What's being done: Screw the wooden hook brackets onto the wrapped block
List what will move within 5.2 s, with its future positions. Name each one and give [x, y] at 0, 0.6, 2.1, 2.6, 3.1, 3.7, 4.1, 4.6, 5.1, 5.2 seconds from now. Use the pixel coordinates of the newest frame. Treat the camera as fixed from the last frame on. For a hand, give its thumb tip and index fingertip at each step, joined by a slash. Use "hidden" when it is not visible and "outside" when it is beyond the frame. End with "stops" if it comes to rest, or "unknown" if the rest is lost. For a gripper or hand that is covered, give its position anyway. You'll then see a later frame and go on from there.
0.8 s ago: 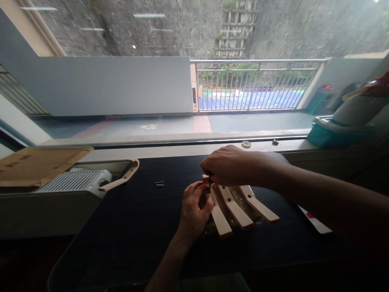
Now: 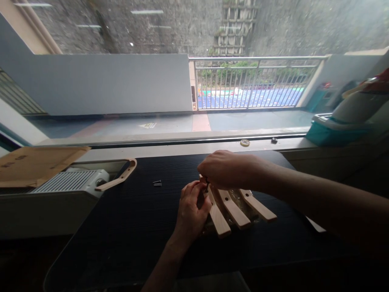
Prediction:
wrapped block with wooden hooks: [232, 209] [233, 209] [233, 209] [232, 209] [233, 209] [227, 209] [227, 205] [235, 214] [225, 203] [218, 197]
wooden hook bracket: [216, 213] [217, 213] [217, 214] [216, 212] [217, 213] [213, 210] [212, 207] [244, 209] [239, 200] [230, 193]
black-handled screwdriver: [207, 180] [205, 177] [205, 179] [207, 174] [205, 174] [213, 173] [237, 167] [284, 204] [262, 186] [254, 175]
left hand: [206, 197]/[207, 186] [205, 197]/[206, 186] [206, 197]/[206, 185] [205, 197]/[206, 186] [206, 197]/[207, 186] [201, 208]/[194, 194] [200, 206]/[193, 187] [187, 189]/[188, 185] [205, 175]/[211, 178] [200, 176]/[202, 171]
right hand: [213, 179]/[213, 184] [212, 179]/[207, 180] [210, 177]/[206, 179] [210, 177]/[209, 177] [205, 173]/[206, 175] [211, 175]/[213, 175] [234, 171]/[233, 167] [296, 205]/[290, 198] [272, 190]/[267, 187] [263, 178]/[258, 176]

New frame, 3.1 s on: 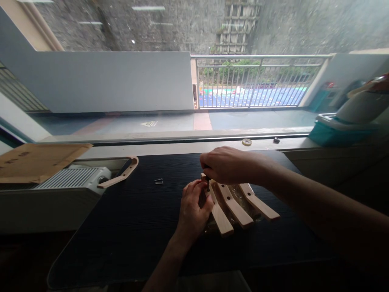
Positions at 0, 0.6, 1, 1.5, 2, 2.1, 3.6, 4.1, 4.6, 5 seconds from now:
wrapped block with wooden hooks: [235, 208] [229, 208] [228, 204] [237, 213] [227, 201] [220, 196] [195, 177] [200, 183] [194, 177] [194, 176]
wooden hook bracket: [218, 212] [215, 209] [214, 205] [246, 207] [241, 199] [232, 192] [202, 192] [211, 192] [208, 182] [208, 180]
black-handled screwdriver: [207, 173] [216, 171] [240, 165] [287, 203] [265, 186] [256, 174] [231, 185] [228, 190] [227, 192] [222, 193]
left hand: [208, 195]/[208, 184] [202, 206]/[196, 192] [201, 204]/[195, 185] [188, 188]/[189, 183] [208, 173]/[213, 176] [202, 174]/[204, 169] [179, 205]/[180, 203] [215, 176]/[210, 170] [208, 166]/[212, 149] [212, 168]/[212, 150]
right hand: [207, 172]/[208, 173] [214, 173]/[215, 173] [238, 170]/[236, 165] [299, 205]/[293, 198] [275, 189]/[269, 187] [266, 177]/[261, 175] [237, 186]/[236, 182] [232, 191]/[230, 189] [228, 196]/[222, 187] [223, 199]/[216, 188]

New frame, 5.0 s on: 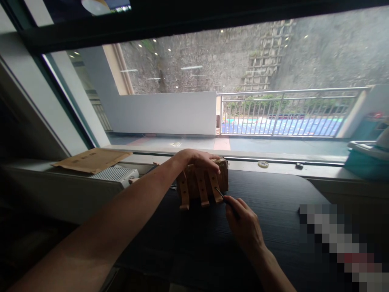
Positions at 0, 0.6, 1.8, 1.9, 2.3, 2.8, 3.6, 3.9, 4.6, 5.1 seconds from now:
wooden hook bracket: [216, 187] [215, 187] hidden hidden [210, 189] [212, 189] [216, 192] [215, 188] [216, 181] [215, 178]
black-handled screwdriver: [228, 202] [225, 202] [227, 200] [228, 201] [227, 203] [226, 201] [226, 201] [226, 198] [220, 190] [219, 189]
right hand: [228, 208]/[223, 197] [227, 209]/[222, 198] [226, 201]/[225, 199] [225, 203]/[225, 198] [225, 207]/[224, 200] [225, 205]/[224, 199] [225, 205]/[223, 198] [227, 202]/[224, 195] [227, 196]/[222, 196] [225, 195]/[219, 192]

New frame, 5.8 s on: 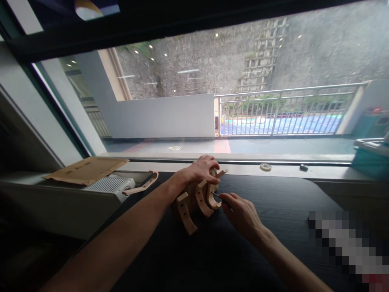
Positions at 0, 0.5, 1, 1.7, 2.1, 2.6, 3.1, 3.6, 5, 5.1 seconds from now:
left hand: [218, 183]/[219, 173] [224, 189]/[226, 182] [227, 183]/[232, 171] [219, 188]/[215, 185] [217, 190]/[212, 186] [217, 190]/[211, 185] [218, 190]/[211, 185] [218, 189]/[210, 185] [220, 192]/[212, 187] [220, 191]/[211, 186]
right hand: [225, 203]/[219, 198] [229, 206]/[221, 203] [226, 206]/[217, 201] [225, 210]/[218, 203] [220, 206]/[217, 206] [220, 206]/[216, 206] [222, 208]/[218, 209] [223, 212]/[220, 199] [223, 206]/[219, 205] [223, 207]/[219, 204]

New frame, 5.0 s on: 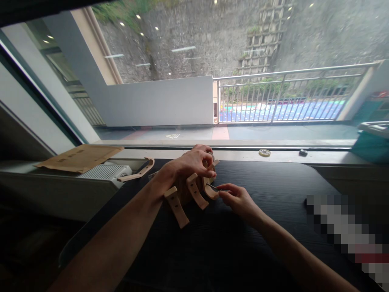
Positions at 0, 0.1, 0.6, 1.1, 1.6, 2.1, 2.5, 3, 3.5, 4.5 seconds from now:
right hand: [220, 192]/[216, 190] [220, 193]/[215, 190] [218, 192]/[213, 189] [218, 195]/[212, 189] [218, 196]/[216, 187] [218, 192]/[213, 190] [221, 197]/[212, 190] [217, 194]/[213, 188] [217, 192]/[211, 188] [219, 202]/[213, 186]

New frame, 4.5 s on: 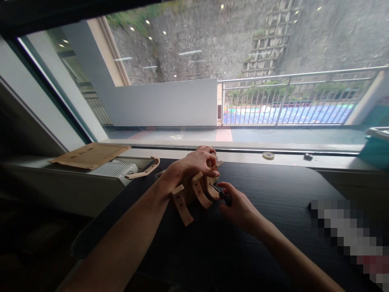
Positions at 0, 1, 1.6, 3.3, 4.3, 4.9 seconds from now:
right hand: [222, 202]/[217, 186] [225, 194]/[222, 191] [226, 195]/[223, 192] [225, 191]/[220, 188] [224, 199]/[218, 188] [221, 195]/[218, 189]

